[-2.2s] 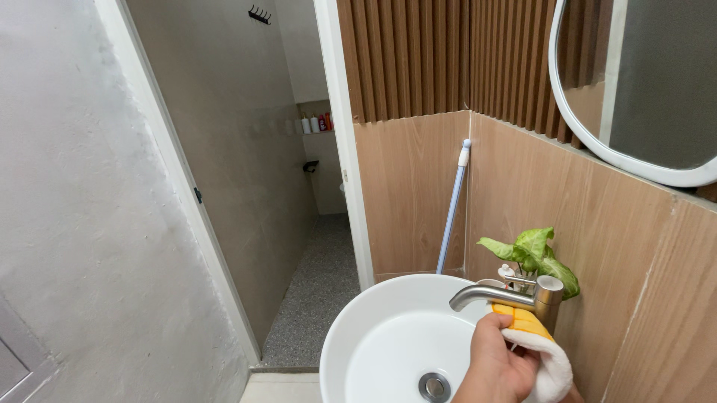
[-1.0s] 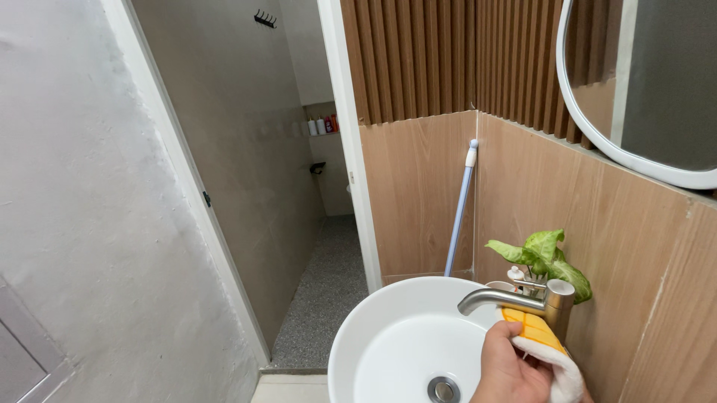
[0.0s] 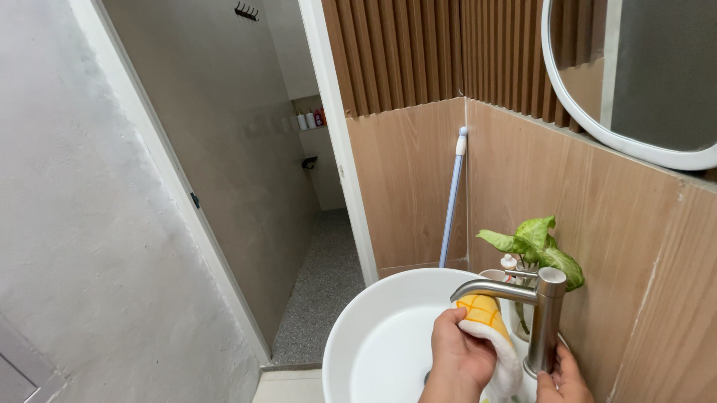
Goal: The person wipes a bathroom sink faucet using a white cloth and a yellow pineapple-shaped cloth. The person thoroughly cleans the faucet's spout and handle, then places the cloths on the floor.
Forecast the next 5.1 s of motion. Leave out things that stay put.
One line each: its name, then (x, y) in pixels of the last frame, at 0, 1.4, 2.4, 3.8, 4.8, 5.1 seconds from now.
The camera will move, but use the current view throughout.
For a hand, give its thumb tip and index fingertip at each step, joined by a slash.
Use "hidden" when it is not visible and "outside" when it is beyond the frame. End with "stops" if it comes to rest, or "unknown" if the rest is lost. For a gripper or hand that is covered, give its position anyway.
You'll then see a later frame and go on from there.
yellow and white pineapple cloth: (491, 334) (492, 333) (482, 338) (453, 299) (452, 296) (458, 302)
left hand: (462, 310)/(479, 299) (462, 305)/(478, 294) (463, 315)/(465, 297) (512, 319)/(506, 279) (516, 317)/(505, 276) (538, 331)/(513, 278)
right hand: (543, 370)/(559, 342) (542, 368)/(559, 339) (544, 364)/(560, 331) (537, 359)/(561, 322) (532, 359)/(557, 318) (531, 359)/(556, 318)

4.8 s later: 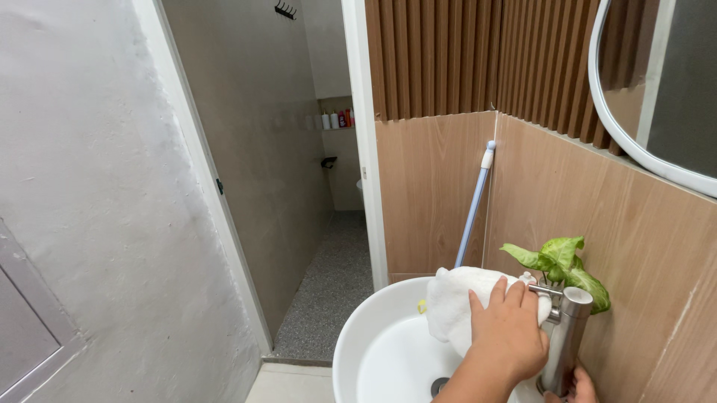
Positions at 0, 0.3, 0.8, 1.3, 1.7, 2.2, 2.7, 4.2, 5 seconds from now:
yellow and white pineapple cloth: (469, 305) (475, 311) (470, 309) (471, 304) (478, 311) (479, 311) (470, 299) (491, 311) (506, 317)
left hand: (535, 333)/(527, 290) (557, 350)/(535, 293) (531, 336)/(520, 284) (543, 333)/(533, 287) (561, 355)/(539, 287) (560, 353)/(538, 292) (539, 330)/(535, 291) (499, 289)/(514, 293) (533, 278)/(525, 296)
right hand: (543, 380)/(573, 341) (542, 379)/(572, 341) (542, 381)/(571, 342) (541, 382)/(570, 342) (541, 378)/(571, 341) (542, 377)/(571, 340) (545, 383)/(573, 346) (550, 388)/(578, 358) (544, 386)/(572, 352)

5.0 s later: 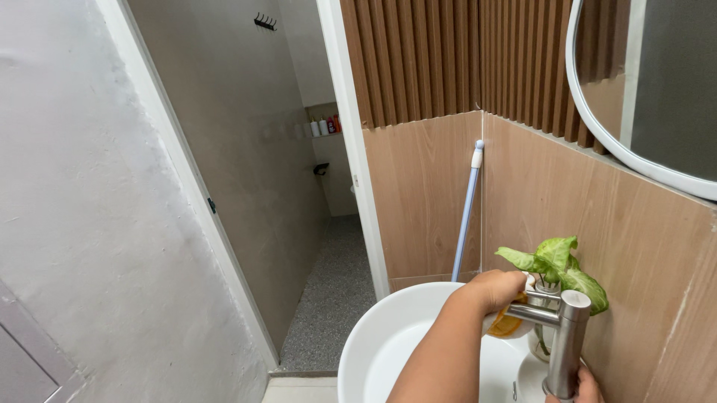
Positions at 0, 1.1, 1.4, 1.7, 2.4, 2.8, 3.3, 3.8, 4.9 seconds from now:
yellow and white pineapple cloth: (504, 320) (485, 324) (507, 322) (516, 325) (516, 321) (494, 318) (509, 318) (492, 333) (509, 342)
left hand: (529, 279)/(521, 297) (492, 283)/(498, 298) (528, 278)/(521, 299) (535, 278)/(525, 300) (534, 275)/(527, 292) (493, 274)/(498, 293) (517, 272)/(513, 292) (458, 282)/(478, 287) (460, 316)/(485, 301)
right hand: (547, 384)/(573, 348) (547, 383)/(573, 348) (548, 384)/(574, 348) (550, 385)/(576, 349) (548, 387)/(577, 351) (550, 386)/(578, 349) (552, 387)/(578, 350) (548, 387)/(575, 352) (566, 376)/(571, 351)

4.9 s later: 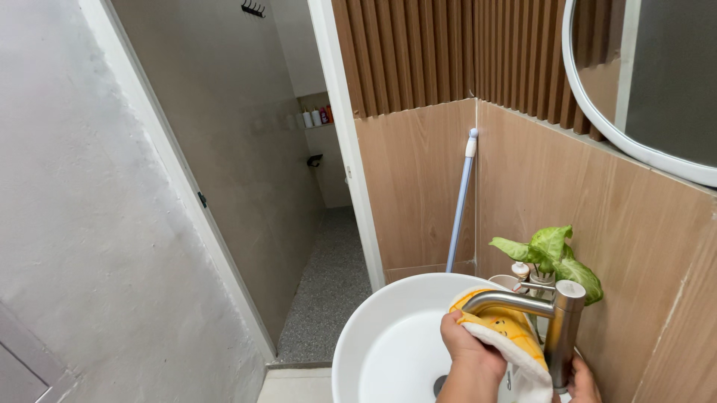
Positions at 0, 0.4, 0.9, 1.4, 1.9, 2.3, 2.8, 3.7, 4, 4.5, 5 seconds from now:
yellow and white pineapple cloth: (506, 336) (534, 341) (551, 354) (558, 352) (562, 353) (554, 359) (555, 360) (565, 343) (566, 345) (558, 335) (563, 330)
left hand: (457, 311)/(482, 295) (493, 321)/(523, 311) (566, 338)/(537, 323) (588, 351)/(550, 319) (587, 343)/(565, 321) (615, 375)/(539, 320) (593, 360)/(536, 324) (626, 385)/(554, 312) (625, 384)/(558, 313) (612, 364)/(564, 309) (605, 359)/(564, 302)
right hand: (563, 368)/(567, 342) (567, 342)/(550, 314) (574, 348)/(542, 321) (574, 343)/(538, 319) (579, 352)/(539, 328) (612, 370)/(559, 338) (604, 373)/(560, 337) (632, 359)/(572, 310) (632, 352)/(570, 314) (610, 341)/(571, 305) (598, 330)/(560, 294)

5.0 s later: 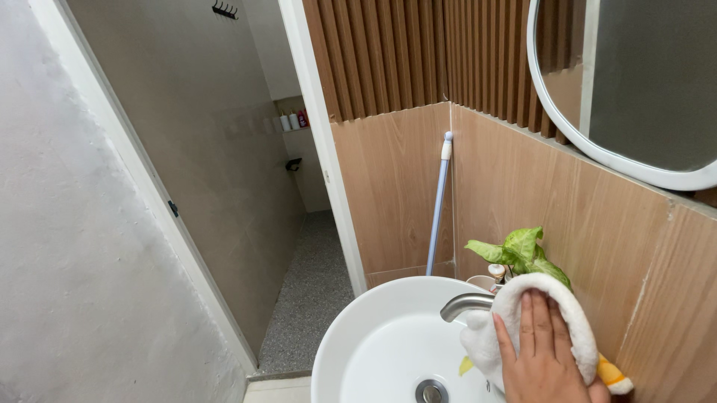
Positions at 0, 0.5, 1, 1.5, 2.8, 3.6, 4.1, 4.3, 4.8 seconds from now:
yellow and white pineapple cloth: (536, 332) (558, 330) (556, 328) (568, 337) (561, 333) (555, 360) (560, 385) (561, 397) outside
left hand: (576, 359)/(536, 305) (579, 367)/(549, 301) (542, 337)/(518, 301) (530, 317)/(530, 304) (530, 379)/(508, 325) (523, 399)/(511, 355) outside/(514, 358) outside/(514, 363) outside/(513, 363)
right hand: (569, 330)/(532, 296) (585, 355)/(647, 369) (574, 338)/(577, 309) (590, 348)/(616, 329) (564, 319)/(569, 288) (546, 358)/(557, 327) (562, 368)/(558, 347) (569, 385)/(561, 366) (556, 368)/(550, 349)

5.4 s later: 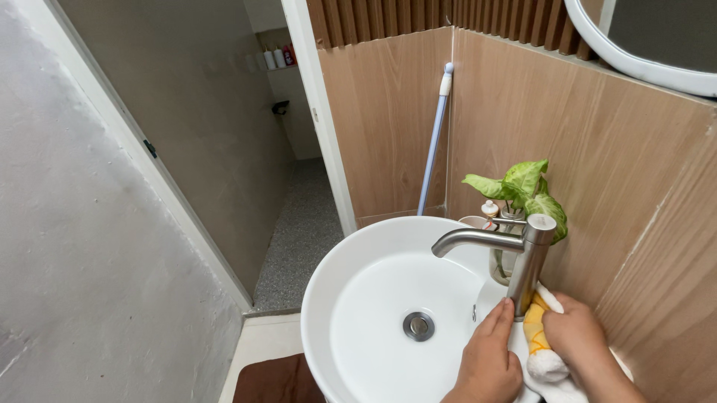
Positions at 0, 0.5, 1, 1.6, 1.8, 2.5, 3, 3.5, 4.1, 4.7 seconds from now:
yellow and white pineapple cloth: (543, 341) (540, 333) (542, 326) (543, 317) (534, 332) (535, 327) (541, 314) (552, 307) (543, 322) (545, 322)
left hand: (505, 353)/(507, 300) (510, 348)/(509, 298) (507, 349)/(507, 297) (504, 350)/(505, 296) (517, 346)/(505, 296) (528, 353)/(506, 297) (511, 346)/(504, 300) (501, 351)/(507, 299) stops
right hand: (546, 315)/(533, 295) (544, 304)/(540, 287) (545, 302)/(542, 283) (550, 291)/(546, 272) (538, 305)/(535, 291) (540, 304)/(537, 288) (547, 291)/(545, 272) (563, 285)/(560, 266) (546, 295)/(542, 281) (546, 293)/(539, 282)

